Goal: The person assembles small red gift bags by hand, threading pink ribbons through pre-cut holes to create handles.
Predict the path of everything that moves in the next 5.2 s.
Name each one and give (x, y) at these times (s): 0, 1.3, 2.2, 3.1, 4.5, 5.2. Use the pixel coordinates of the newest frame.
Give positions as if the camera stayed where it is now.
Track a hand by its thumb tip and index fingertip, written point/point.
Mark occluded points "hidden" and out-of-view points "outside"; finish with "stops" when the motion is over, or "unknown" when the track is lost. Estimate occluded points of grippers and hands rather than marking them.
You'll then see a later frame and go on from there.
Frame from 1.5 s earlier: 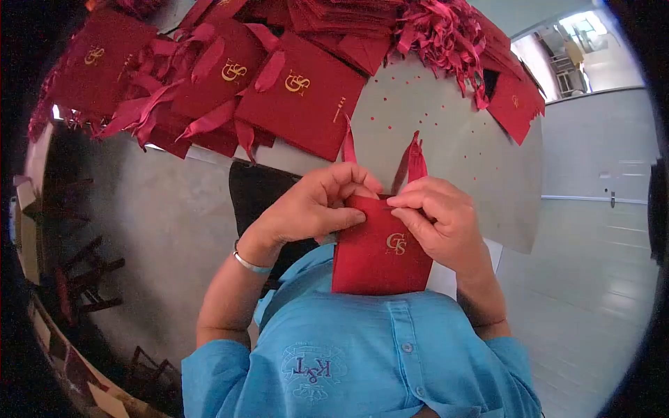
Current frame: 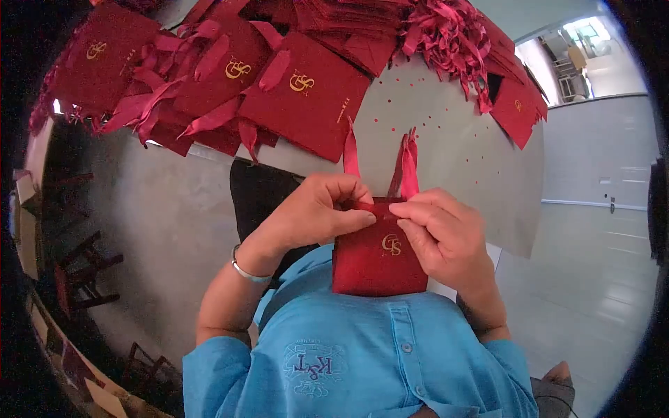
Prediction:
red gift bag with pink handles: (380, 251) (366, 250) (365, 253) (392, 259) (398, 254) (398, 254)
pink ribbon handle: (410, 172) (395, 174) (394, 176) (417, 250) (390, 212) (397, 213)
left hand: (368, 225)/(367, 214) (358, 211)/(363, 210) (360, 211)/(365, 213) (372, 221)/(379, 209) (367, 227)/(371, 210) (340, 222)/(329, 197)
right hand: (402, 223)/(401, 211) (384, 228)/(377, 226) (387, 229)/(382, 230) (393, 194)/(372, 185) (397, 133)/(402, 123) (409, 225)/(419, 207)

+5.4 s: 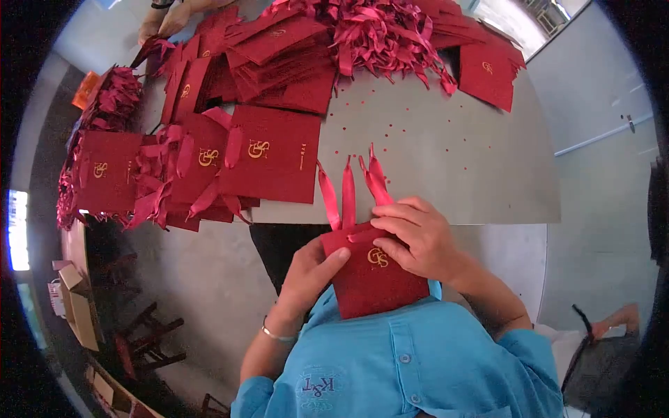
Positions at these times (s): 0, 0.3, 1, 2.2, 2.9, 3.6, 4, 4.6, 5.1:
red gift bag with pink handles: (375, 270) (381, 267) (387, 271) (393, 271) (386, 267) (388, 271) (390, 271) (390, 274) (387, 269)
pink ribbon handle: (364, 235) (376, 235) (379, 241) (396, 243) (392, 241) (384, 234) (395, 239) (397, 239) (386, 237)
left hand: (347, 251)/(347, 237) (358, 235)/(363, 227) (361, 243)/(369, 229) (380, 250)/(385, 230) (372, 248)/(376, 228) (375, 242)/(377, 223) (377, 240)/(375, 228) (381, 244)/(379, 232) (369, 240)/(369, 229)
right hand: (381, 242)/(379, 222) (402, 218)/(403, 202) (354, 208)/(367, 207) (399, 213)/(399, 208) (422, 162)/(420, 157) (403, 237)/(406, 229) (426, 212)/(433, 212) (415, 205)/(427, 211) (417, 198)/(425, 200)

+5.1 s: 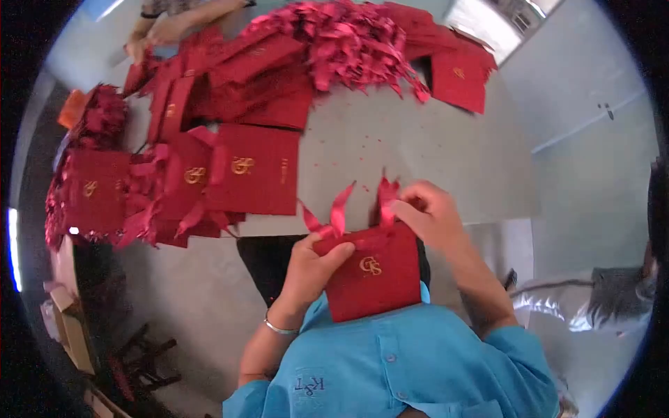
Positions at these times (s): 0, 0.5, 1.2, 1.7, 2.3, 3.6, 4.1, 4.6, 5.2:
red gift bag with pink handles: (371, 274) (118, 147) (100, 182) (115, 192) (109, 190) stops
pink ribbon handle: (367, 242) (56, 139) (66, 173) (79, 185) hidden hidden hidden hidden hidden
folded red gift bag: (459, 82) (459, 82) (459, 82) (459, 82) (459, 82) (459, 82) (459, 82) (457, 83) (468, 92)
left hand: (351, 246)/(350, 236) (41, 185)/(40, 169) (68, 183)/(67, 181) (84, 203)/(64, 216) (370, 163)/(368, 135) (417, 151)/(404, 125) (416, 150)/(405, 124) (414, 148)/(406, 124) (414, 122)/(406, 108)
right hand: (394, 203)/(402, 205) (418, 177)/(418, 186) (417, 182)/(421, 190) (419, 184)/(424, 190) (419, 184)/(424, 189) (413, 175)/(416, 184) (433, 173)/(430, 174) (451, 98)/(461, 75) (460, 103)/(462, 97)

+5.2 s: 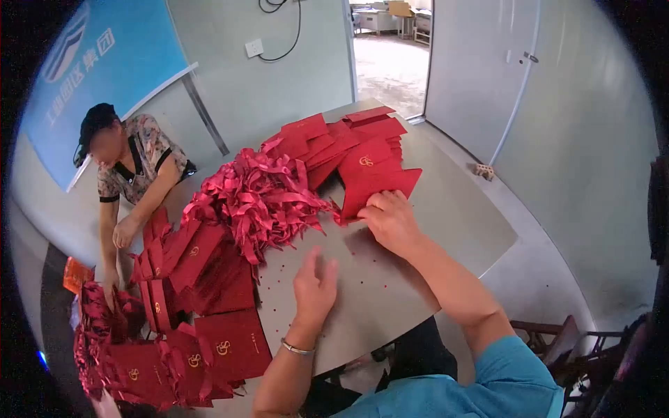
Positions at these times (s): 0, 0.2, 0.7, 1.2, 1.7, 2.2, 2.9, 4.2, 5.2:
folded red gift bag: (378, 192) (356, 224) (336, 250) (326, 251) (326, 264) (326, 254) (345, 276) (340, 306) (343, 319)
pink satin ribbon: hidden hidden hidden hidden hidden (335, 213) (335, 213) (335, 226) (364, 241)
left hand: (334, 266)/(324, 253) (320, 257)/(303, 239) (324, 262)/(329, 253) (309, 254)/(307, 245) (317, 264)/(288, 238) (321, 267)/(325, 248) (335, 292)/(326, 283) (313, 260)/(306, 254) (339, 280)/(333, 275)
right hand: (366, 221)/(364, 216) (355, 256)/(350, 254) (361, 224)/(360, 194) (354, 238)/(346, 219) (359, 257)/(361, 249) (353, 257)/(340, 246) (348, 232)/(337, 249) (321, 239)/(323, 245) (349, 254)/(349, 253)

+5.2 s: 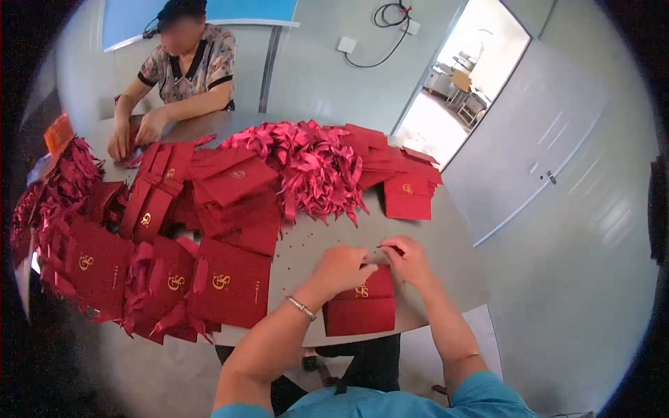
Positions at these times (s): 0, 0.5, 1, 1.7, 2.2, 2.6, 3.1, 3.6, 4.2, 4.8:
pink satin ribbon: (384, 249) (390, 240) (416, 259) (416, 258) (421, 258) (425, 257) (420, 259) stops
right hand: (384, 250)/(382, 249) (391, 237)/(393, 234) (386, 241)/(387, 233) (380, 241)/(378, 237) (383, 239)/(382, 236) (386, 238)/(387, 238) (382, 240)/(383, 240) stops

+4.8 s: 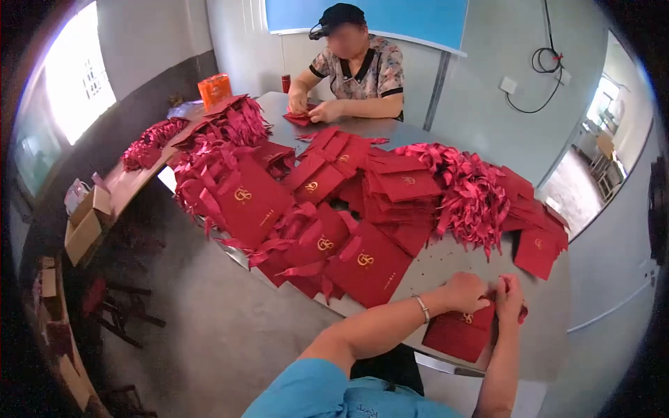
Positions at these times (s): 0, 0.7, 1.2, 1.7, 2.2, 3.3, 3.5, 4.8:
folded red gift bag: (460, 328) (463, 327) (463, 331) (467, 361) (443, 402) (416, 378) (411, 382) (417, 381)
pink satin ribbon: (523, 312) (523, 313) (524, 313) (526, 315) (533, 317) (487, 338) stops
left hand: (485, 305)/(475, 297) (485, 303)/(475, 296) (490, 308)/(483, 300) (500, 343)/(489, 333) (448, 386)/(439, 379) (412, 360)/(430, 350) (402, 364)/(418, 352) (413, 371)/(426, 360)
right hand: (502, 279)/(503, 279) (502, 278)/(503, 280) (504, 278)/(503, 281) (509, 282)/(510, 278) (503, 300)/(506, 297) (446, 350)/(444, 346) (442, 348)/(438, 347) (433, 350)/(433, 347)

